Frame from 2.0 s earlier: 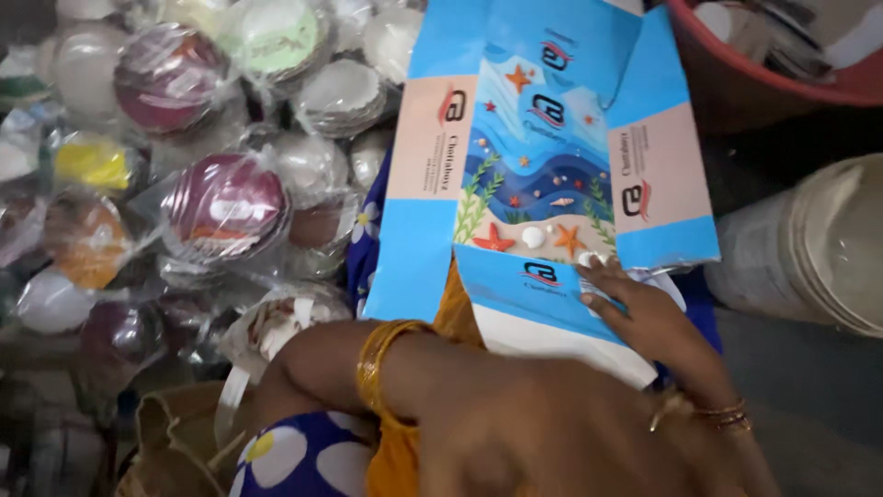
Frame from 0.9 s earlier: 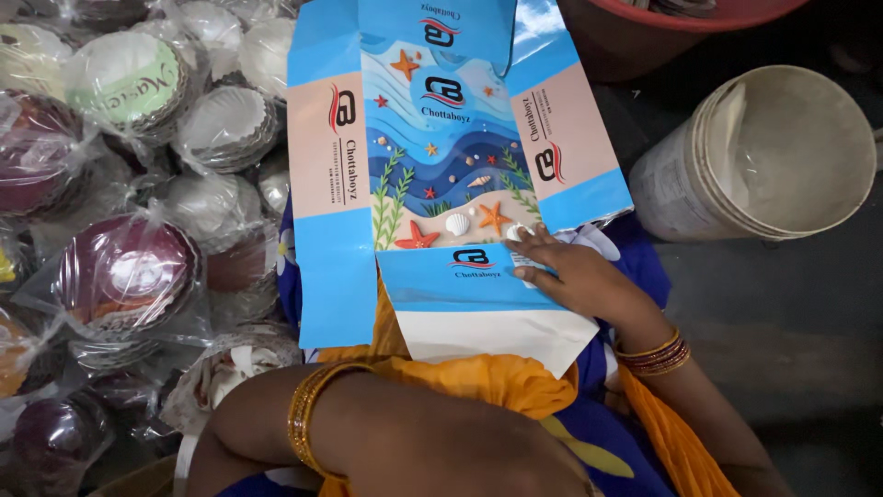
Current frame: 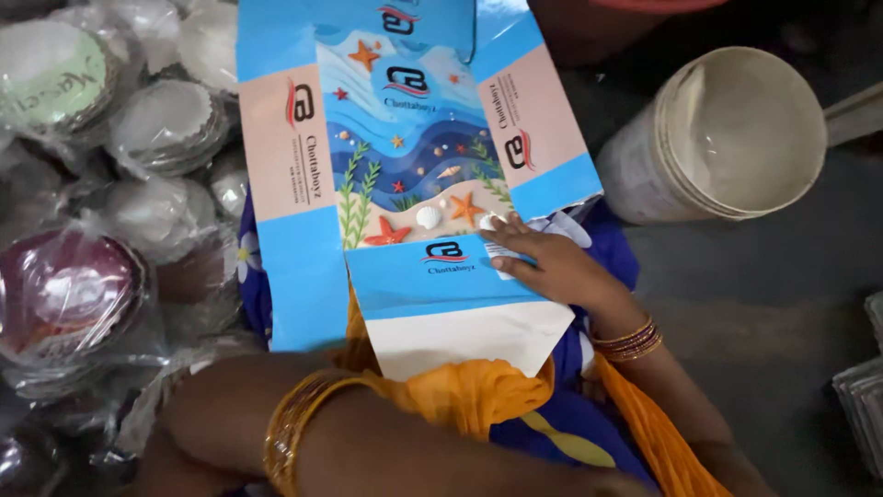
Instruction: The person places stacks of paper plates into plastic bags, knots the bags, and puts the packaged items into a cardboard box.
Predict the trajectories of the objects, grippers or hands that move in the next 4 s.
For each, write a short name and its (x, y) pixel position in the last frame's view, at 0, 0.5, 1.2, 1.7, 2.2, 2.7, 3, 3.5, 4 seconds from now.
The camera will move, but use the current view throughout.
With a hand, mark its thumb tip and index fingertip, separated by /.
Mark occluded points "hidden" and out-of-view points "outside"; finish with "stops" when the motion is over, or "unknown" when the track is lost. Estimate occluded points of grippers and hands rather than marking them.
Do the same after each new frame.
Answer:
stack of white paper plates: hidden hidden hidden hidden hidden hidden outside (519, 118) (348, 212)
left hand: (481, 367)/(505, 311) (420, 211)/(431, 149) (452, 209)/(453, 176) (446, 210)/(450, 193) (437, 213)/(441, 195) (436, 211)/(439, 194) (436, 206)/(441, 189) (431, 176)/(428, 94) (327, 186)/(322, 149)
right hand: (498, 268)/(486, 233) (497, 260)/(486, 229) (458, 239)/(452, 186) (467, 248)/(456, 195) (464, 251)/(451, 206) (521, 155)/(516, 110) outside (552, 144)/(552, 101) (673, 143)/(691, 140)

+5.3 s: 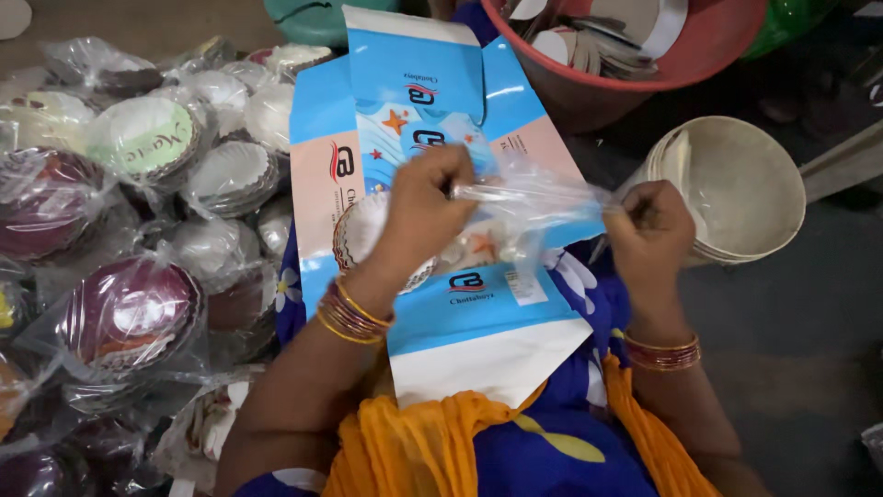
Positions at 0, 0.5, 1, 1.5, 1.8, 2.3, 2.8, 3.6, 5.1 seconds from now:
stack of white paper plates: (379, 242) (379, 242) (391, 240) (447, 273) (500, 197) (489, 206) (509, 180) (466, 274) (518, 251)
clear plastic bag: (531, 204) (503, 192) (402, 116) (442, 142) (489, 161) (498, 184) (525, 160) (497, 247) (528, 233)
left hand: (482, 208)/(471, 197) (443, 167)/(449, 165) (336, 137)/(359, 74) (396, 186)/(445, 146) (453, 222)/(486, 184) (436, 156)/(450, 142) (479, 159)/(469, 155) (502, 193)/(519, 85) (474, 188)/(485, 180)
right hand: (609, 200)/(621, 199) (572, 224)/(543, 223) (430, 230)/(443, 230) (464, 255)/(455, 192) (526, 187)/(549, 142) (586, 151)/(593, 143) (604, 132)/(615, 127) (535, 277)/(549, 297) (587, 193)/(585, 228)

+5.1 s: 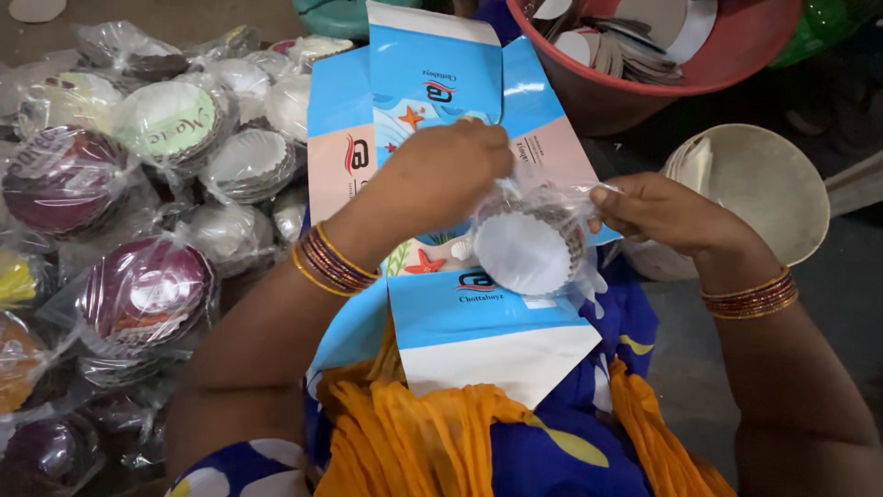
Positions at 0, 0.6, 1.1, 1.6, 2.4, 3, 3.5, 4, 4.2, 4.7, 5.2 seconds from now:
stack of white paper plates: (527, 248) (564, 242) (543, 234) (521, 288) (543, 277) (547, 279) (533, 268) (522, 243) (506, 243) (532, 234) (513, 257)
clear plastic bag: (538, 232) (567, 225) (550, 221) (528, 278) (550, 256) (547, 269) (538, 260) (522, 230) (509, 232) (532, 227) (522, 244)
left hand: (485, 184)/(497, 176) (522, 238)/(534, 232) (532, 292)/(532, 285) (546, 239)/(559, 217) (542, 247)/(549, 217) (520, 254)/(528, 218) (535, 247)/(537, 236) (494, 241)/(491, 235) (489, 225)/(489, 219) (543, 261)/(543, 245) (536, 239)/(532, 192)
right hand: (599, 193)/(596, 229) (640, 149)/(587, 168) (614, 185)/(564, 197) (542, 270)/(526, 288) (575, 224)/(561, 250) (559, 235)/(563, 262) (568, 225)/(559, 246) (588, 195)/(581, 200) (561, 225)/(552, 213) (552, 236)/(539, 241) (559, 235)/(544, 238)

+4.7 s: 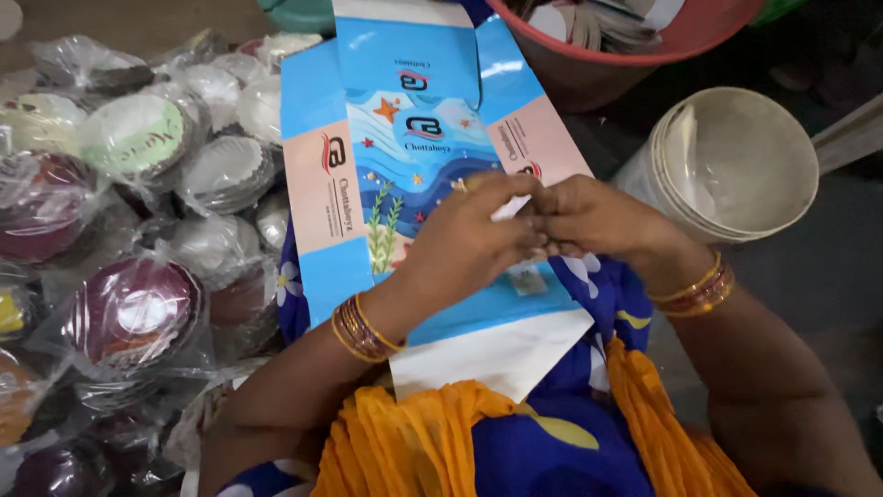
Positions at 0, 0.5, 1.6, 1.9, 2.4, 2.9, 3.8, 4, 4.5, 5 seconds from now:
stack of white paper plates: (517, 228) (500, 252) (509, 260) (506, 269) (515, 257) (493, 247) (169, 195) (275, 242) stops
clear plastic bag: (517, 221) (508, 238) (514, 252) (512, 262) (521, 250) (504, 242) (183, 193) (256, 240) stops
left hand: (529, 255)/(527, 239) (521, 233)/(515, 185) (518, 240)/(510, 211) (520, 243)/(519, 225) (528, 255)/(521, 238) (513, 297)/(511, 287) (133, 254)/(99, 266) (161, 240)/(124, 234) (485, 206)/(488, 172) (475, 201)/(476, 177)
right hand: (539, 228)/(527, 234) (544, 228)/(530, 231) (540, 222)/(536, 226) (547, 223)/(536, 232) (555, 229)/(538, 236) (544, 224)/(550, 229) (616, 339)/(655, 314) (607, 353)/(655, 323) (602, 345)/(651, 315) (617, 341)/(663, 322)

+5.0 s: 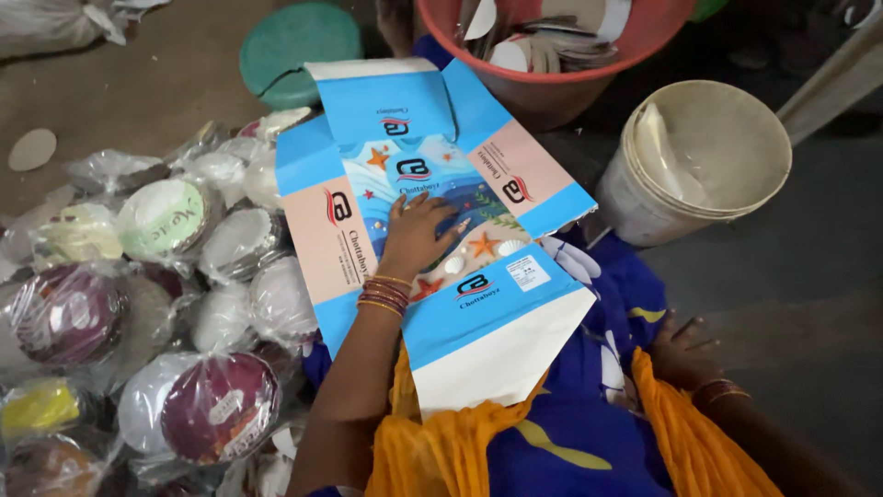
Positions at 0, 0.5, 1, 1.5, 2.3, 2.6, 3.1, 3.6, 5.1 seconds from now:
flattened blue printed cardboard box: (430, 211) (430, 211) (430, 211) (425, 218) (422, 217) (419, 219) (409, 222) stops
bagged stack of white plates: (241, 246) (241, 246) (241, 246) (241, 246) (241, 246) (241, 246) (227, 239) (69, 294) (156, 359)
bagged stack of maroon plates: (221, 407) (221, 407) (221, 407) (221, 407) (221, 407) (221, 407) (221, 407) (221, 407) outside
left hand: (458, 231)/(455, 208) (451, 233)/(446, 215) (448, 235)/(445, 216) (447, 235)/(445, 222) (408, 212)/(380, 182) (283, 210)/(259, 180) (245, 246)/(219, 225) (91, 341)/(80, 299) outside
right hand: (631, 340)/(674, 313) (641, 341)/(672, 305) (453, 216)/(457, 175) (461, 245)/(457, 216) (460, 237)/(462, 210) (461, 239)/(458, 216) (455, 247)/(452, 226) (465, 244)/(465, 228) (470, 235)/(469, 220)

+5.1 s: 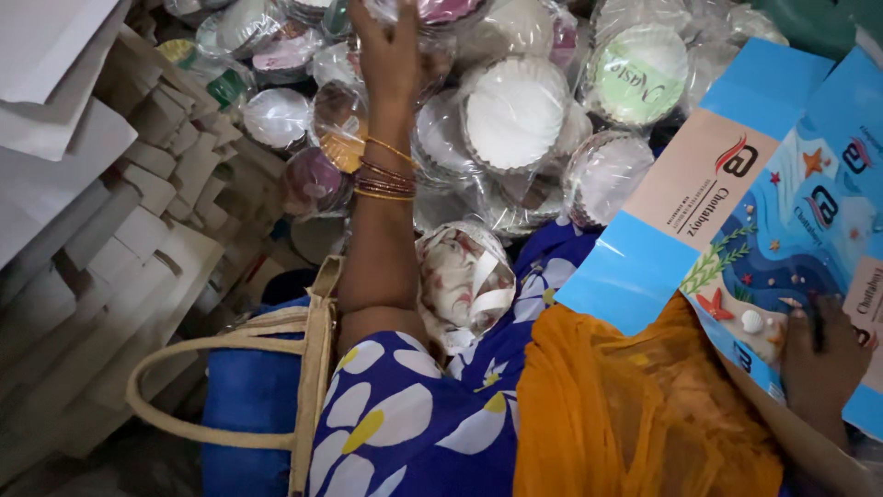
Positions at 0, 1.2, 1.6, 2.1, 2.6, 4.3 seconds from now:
stack of white paper plates: (610, 177) (623, 179) (502, 35) (475, 81) stops
clear plastic bag: (607, 179) (623, 179) (502, 35) (475, 81) stops
bagged stack of pale green plates: (639, 76) (639, 76) (639, 76) (639, 76) (659, 131) hidden
left hand: (411, 7)/outside (606, 164)/(602, 147) (521, 43)/outside (622, 120)/(622, 60) (635, 125)/(614, 80) unknown

